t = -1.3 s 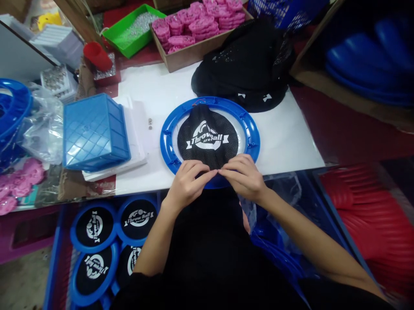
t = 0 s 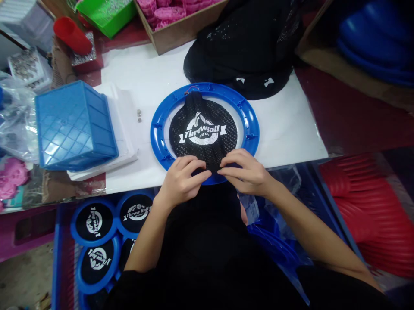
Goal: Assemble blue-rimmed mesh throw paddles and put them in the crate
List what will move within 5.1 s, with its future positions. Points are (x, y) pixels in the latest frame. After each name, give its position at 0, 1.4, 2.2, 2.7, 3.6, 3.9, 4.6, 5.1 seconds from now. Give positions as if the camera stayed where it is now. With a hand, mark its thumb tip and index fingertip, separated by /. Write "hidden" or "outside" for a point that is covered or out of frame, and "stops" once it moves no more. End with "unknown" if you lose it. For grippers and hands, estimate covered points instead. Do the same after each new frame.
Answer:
blue plastic paddle ring: (205, 133) (218, 162) (219, 154) (218, 155) (217, 156) (217, 156) stops
black mesh disc with Throw Ball logo: (203, 133) (215, 151) (215, 145) (213, 144) (213, 143) (213, 144) stops
left hand: (200, 174)/(210, 174) (205, 130)/(202, 131) (209, 118)/(211, 109) (202, 111)/(203, 110) (201, 109)/(202, 109) stops
right hand: (225, 172)/(217, 175) (222, 117)/(223, 122) (215, 113)/(217, 115) (211, 105)/(209, 108) (214, 105)/(206, 108) (213, 106)/(205, 110) (213, 105)/(205, 110) (212, 106)/(206, 117)

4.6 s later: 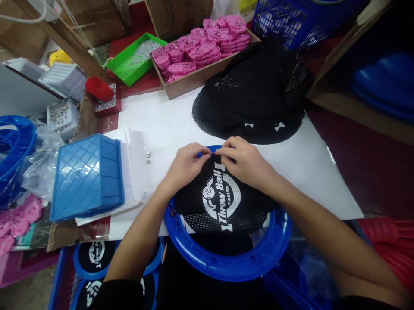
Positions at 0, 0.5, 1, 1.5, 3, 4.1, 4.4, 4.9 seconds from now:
blue plastic paddle ring: (227, 213) (228, 213) (217, 184) (213, 188) (217, 187) (221, 227) (221, 226) (220, 230)
black mesh disc with Throw Ball logo: (222, 196) (222, 196) (215, 177) (213, 181) (216, 186) (219, 220) (219, 219) (217, 222)
left hand: (209, 155)/(213, 156) (207, 154)/(212, 157) (212, 194)/(212, 194) (215, 206)/(217, 207) (214, 233)/(221, 234) (190, 183)/(189, 182) (189, 188)/(190, 183) (191, 179)/(190, 180)
right hand: (222, 154)/(214, 159) (221, 154)/(215, 162) (217, 131)/(206, 134) (230, 220)/(220, 214) (239, 234)/(229, 238) (213, 177)/(214, 177) (210, 181)/(209, 181) (205, 174)/(200, 176)

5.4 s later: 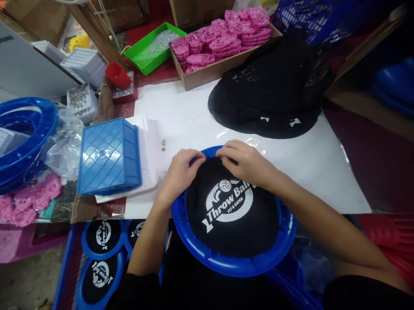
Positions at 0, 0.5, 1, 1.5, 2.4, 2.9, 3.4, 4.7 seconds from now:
left hand: (204, 159)/(206, 161) (205, 156)/(208, 149) (206, 156)/(208, 154) (200, 158)/(213, 160) (213, 157)/(218, 156) (213, 154)/(215, 158) (214, 156)/(216, 159) (212, 160)/(211, 161)
right hand: (223, 156)/(215, 160) (225, 154)/(217, 157) (227, 155)/(221, 160) (227, 155)/(221, 159) (228, 155)/(219, 156) (227, 154)/(218, 157) (225, 157)/(219, 164) (231, 159)/(221, 167)

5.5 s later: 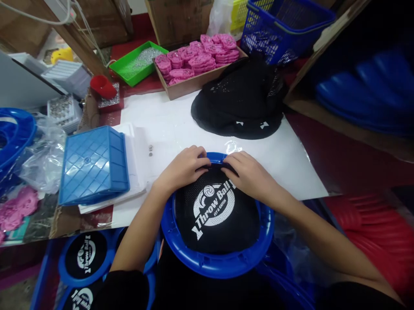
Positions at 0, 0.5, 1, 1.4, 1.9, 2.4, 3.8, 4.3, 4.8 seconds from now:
blue plastic paddle ring: (217, 214) (217, 215) (220, 225) (222, 224) (222, 222) (223, 223) (216, 214) stops
black mesh disc with Throw Ball logo: (215, 208) (215, 208) (219, 218) (220, 214) (222, 213) (222, 214) (211, 207) (211, 205) (214, 204)
left hand: (207, 168)/(210, 166) (209, 172)/(207, 170) (205, 172)/(202, 173) (200, 166)/(208, 169) (201, 168)/(211, 173) (213, 166)/(216, 171) (180, 173)/(184, 171) (193, 166)/(196, 168) (196, 161)/(199, 163)
right hand: (224, 167)/(222, 167) (225, 170)/(218, 169) (226, 172)/(227, 175) (228, 163)/(229, 172) (232, 165)/(237, 174) (223, 166)/(222, 172) (206, 169)/(205, 168) (205, 166)/(204, 168) (219, 160)/(217, 162)

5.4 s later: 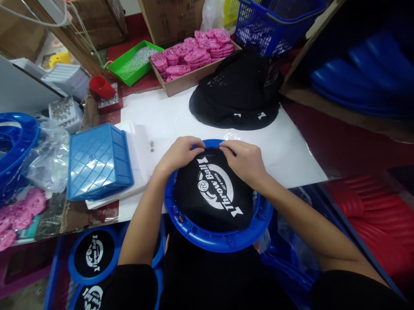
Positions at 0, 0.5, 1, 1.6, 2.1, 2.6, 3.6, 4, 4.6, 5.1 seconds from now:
blue plastic paddle ring: (219, 195) (219, 195) (219, 195) (218, 194) (218, 193) (220, 194) (218, 193) (218, 200) (209, 203) (213, 207)
black mesh disc with Throw Ball logo: (215, 188) (215, 187) (216, 186) (214, 185) (214, 184) (215, 184) (213, 184) (214, 189) (208, 197) (209, 199)
left hand: (202, 149)/(207, 150) (202, 148)/(204, 150) (200, 146)/(204, 149) (198, 146)/(202, 148) (205, 144)/(208, 146) (209, 142)/(210, 146) (218, 147)/(219, 149) (210, 150)/(208, 155) (192, 167)/(199, 169) (197, 157)/(200, 157)
right hand: (224, 146)/(218, 150) (223, 144)/(222, 145) (225, 144)/(223, 146) (225, 143)/(223, 145) (225, 142)/(224, 144) (226, 142)/(225, 144) (225, 143)/(222, 143) (219, 144)/(217, 146) (231, 169)/(222, 169) (208, 155)/(208, 159)

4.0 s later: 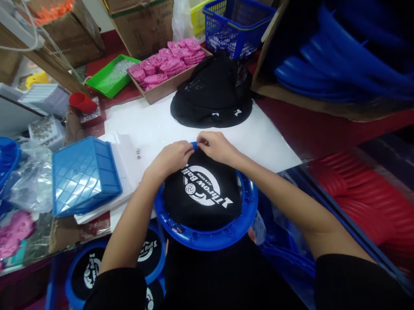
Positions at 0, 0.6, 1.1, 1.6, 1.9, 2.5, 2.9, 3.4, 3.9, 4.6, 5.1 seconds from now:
blue plastic paddle ring: (206, 196) (198, 200) (202, 203) (202, 202) (202, 202) (202, 202) (201, 208) (204, 209) (204, 209) (221, 200) (217, 204)
black mesh disc with Throw Ball logo: (202, 187) (197, 195) (197, 196) (196, 195) (197, 194) (196, 193) (196, 200) (198, 201) (198, 202) (215, 197) (212, 200)
left hand: (194, 151)/(192, 155) (178, 169)/(185, 170) (182, 159)/(185, 158) (178, 156)/(183, 155) (177, 157)/(184, 157) (176, 155)/(183, 156) (172, 163)/(182, 163) (182, 160)/(186, 163) (182, 162)/(184, 163) (185, 178)/(187, 174) (179, 170)/(181, 171)
right hand: (201, 143)/(199, 146) (214, 165)/(207, 166) (192, 156)/(192, 159) (192, 151)/(194, 157) (194, 151)/(196, 156) (195, 151)/(195, 155) (195, 155)/(197, 156) (188, 159)/(187, 163) (193, 168)/(188, 164) (204, 157)/(201, 161) (210, 165)/(211, 167)

